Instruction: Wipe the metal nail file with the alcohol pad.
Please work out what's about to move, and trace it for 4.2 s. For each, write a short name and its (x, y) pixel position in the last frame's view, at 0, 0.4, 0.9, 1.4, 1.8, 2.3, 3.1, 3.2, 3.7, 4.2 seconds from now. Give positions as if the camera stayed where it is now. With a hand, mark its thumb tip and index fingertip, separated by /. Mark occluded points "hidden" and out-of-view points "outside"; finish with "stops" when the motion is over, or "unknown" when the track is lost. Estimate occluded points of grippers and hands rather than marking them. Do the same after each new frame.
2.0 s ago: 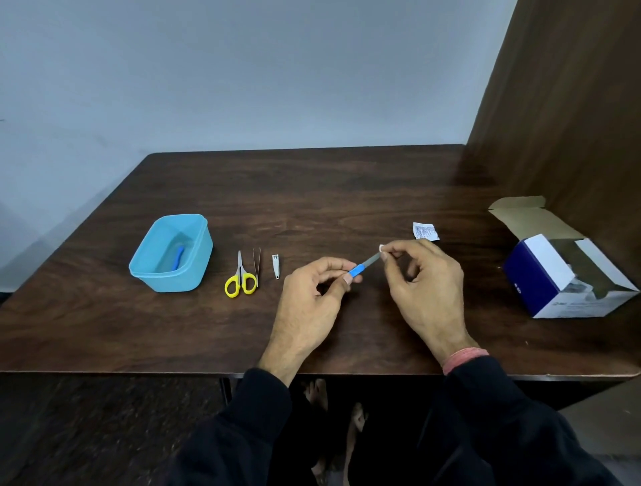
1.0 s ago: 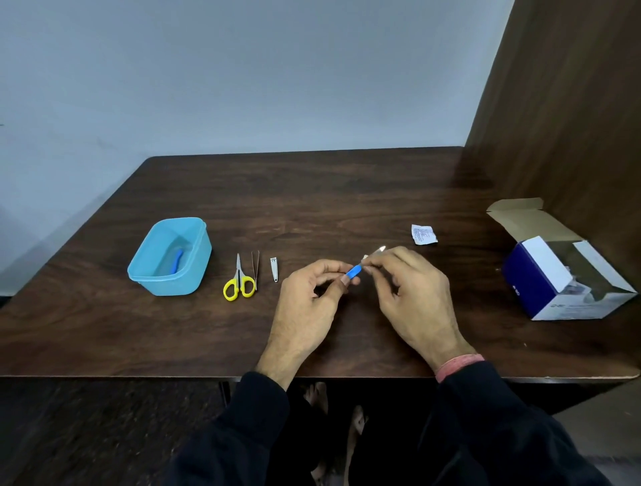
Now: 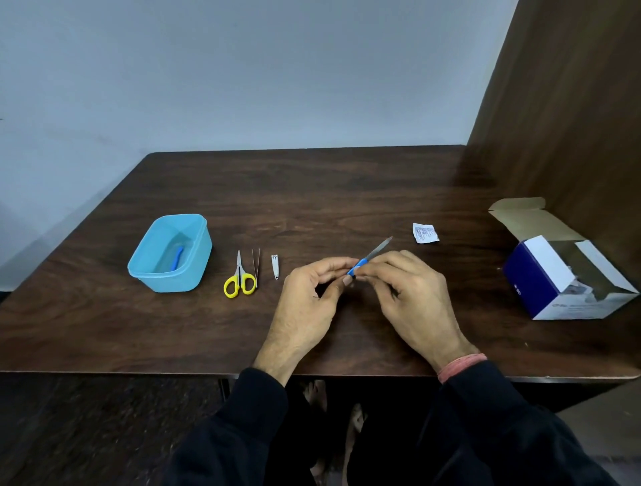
metal nail file with blue handle: (369, 257) (370, 257) (370, 253) (368, 257) (368, 256) (369, 257) (354, 244) (349, 244) (365, 256) (365, 262)
right hand: (370, 273)/(360, 268) (376, 264)/(371, 257) (371, 275)/(358, 270) (372, 268)/(367, 262) (371, 267)/(367, 262) (370, 269)/(366, 263) (368, 270)/(364, 265) (368, 269)/(364, 265) (369, 271)/(366, 264) (377, 265)/(374, 258)

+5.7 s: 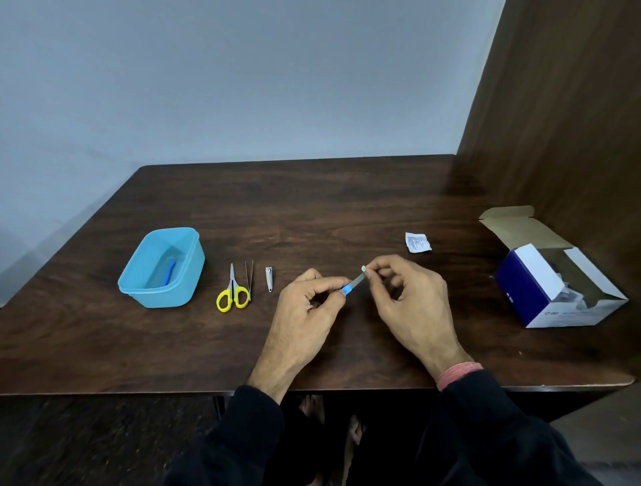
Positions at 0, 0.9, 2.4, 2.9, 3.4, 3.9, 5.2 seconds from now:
metal nail file with blue handle: (355, 283) (353, 283) (356, 280) (358, 277) (361, 266) (358, 269) (360, 271)
small white alcohol pad: (364, 269) (357, 273) (370, 262) (369, 259) (383, 250) (351, 277) (351, 280)
right hand: (372, 274)/(371, 267) (366, 278)/(364, 273) (378, 267)/(377, 259) (378, 269)/(378, 260) (393, 259)/(391, 251) (365, 279)/(359, 275) (361, 284)/(359, 281)

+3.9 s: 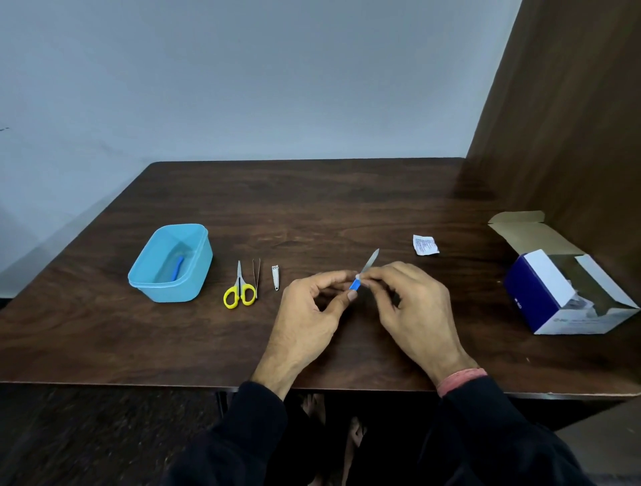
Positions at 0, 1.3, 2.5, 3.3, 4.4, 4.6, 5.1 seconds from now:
small white alcohol pad: (358, 278) (357, 281) (350, 289) hidden (356, 279) (357, 278) (358, 286)
right hand: (371, 280)/(366, 276) (368, 285)/(366, 282) (365, 288)/(355, 283) (368, 280)/(367, 274) (368, 283)/(362, 279) (371, 281)/(366, 276) (366, 289)/(361, 284)

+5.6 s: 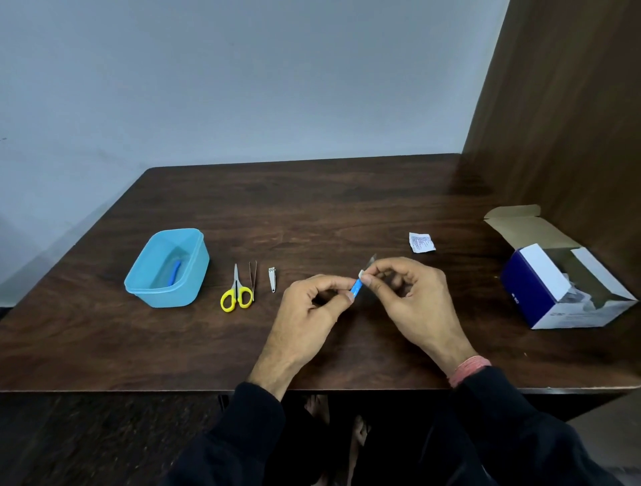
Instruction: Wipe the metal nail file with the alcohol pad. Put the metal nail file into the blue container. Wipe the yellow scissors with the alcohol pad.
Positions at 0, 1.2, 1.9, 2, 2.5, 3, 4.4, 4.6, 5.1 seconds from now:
metal nail file with blue handle: (362, 279) (149, 241) (183, 270) stops
small white alcohol pad: (362, 274) (288, 275) (264, 279) (266, 279) (271, 281) (275, 286) (358, 305) (371, 290) (355, 280)
yellow-handled scissors: (236, 290) (236, 290) (236, 290) (236, 290) (236, 290) (234, 304) (350, 295) stops
left hand: (348, 294)/(359, 285) (154, 255)/(148, 260) (177, 271)/(147, 276) (178, 265)/(153, 274) (239, 285)/(221, 293) (240, 303)/(217, 306) (355, 308)/(355, 294) (358, 306)/(357, 298) (356, 293)/(358, 300)
right hand: (366, 281)/(367, 279) (296, 274)/(296, 275) (269, 278)/(271, 281) (270, 277)/(272, 279) (274, 277)/(276, 279) (278, 281)/(280, 284) (367, 307)/(367, 307) (379, 291)/(379, 290) (368, 292)/(357, 281)

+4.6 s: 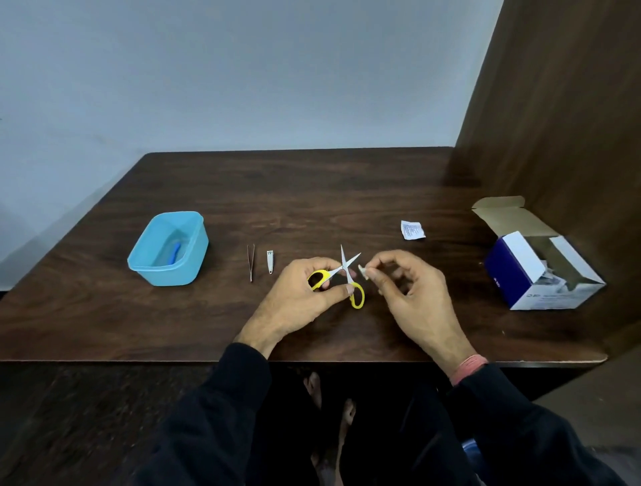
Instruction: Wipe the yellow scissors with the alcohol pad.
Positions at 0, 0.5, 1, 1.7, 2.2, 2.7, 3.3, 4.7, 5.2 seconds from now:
small white alcohol pad: (363, 272) (348, 262) (351, 263) stops
right hand: (370, 272)/(370, 272) (360, 274)/(350, 263) (365, 273)/(353, 265) (366, 270)/(359, 262) (367, 270)/(359, 264) (363, 276)/(352, 267) (365, 276)/(353, 267) (365, 274)/(356, 267) (364, 273)/(358, 265)

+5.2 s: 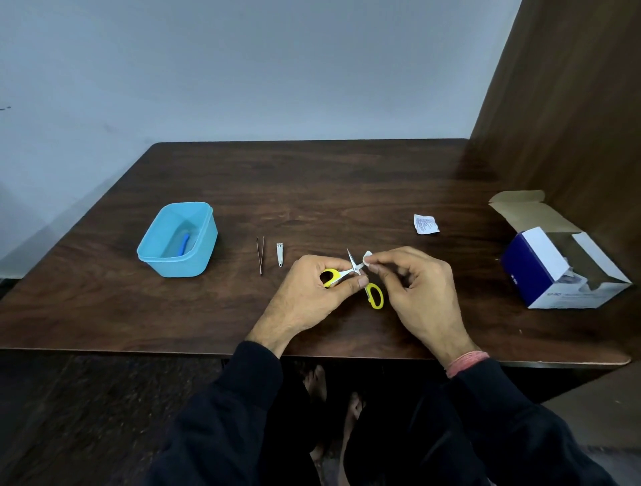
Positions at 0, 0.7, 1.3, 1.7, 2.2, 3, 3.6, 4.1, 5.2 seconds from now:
small white alcohol pad: (368, 257) (359, 264) (372, 256) (388, 246) (353, 269) (353, 263) (337, 273) (340, 271) (342, 255)
yellow-handled scissors: (356, 276) (354, 278) (355, 275) (354, 275) (349, 278) (345, 272) (336, 274) (337, 275) (342, 277)
left hand: (364, 278)/(364, 278) (365, 281)/(367, 277) (364, 276)/(360, 283) (364, 276)/(361, 282) (363, 284)/(365, 282) (359, 281)/(361, 280) (341, 284)/(345, 292) (352, 281)/(356, 287) (358, 281)/(355, 295)
right hand: (377, 268)/(371, 260) (373, 273)/(363, 267) (389, 259)/(383, 254) (396, 251)/(394, 243) (375, 278)/(354, 268) (359, 270)/(359, 264) (344, 278)/(344, 274) (351, 274)/(351, 269) (352, 257)/(351, 259)

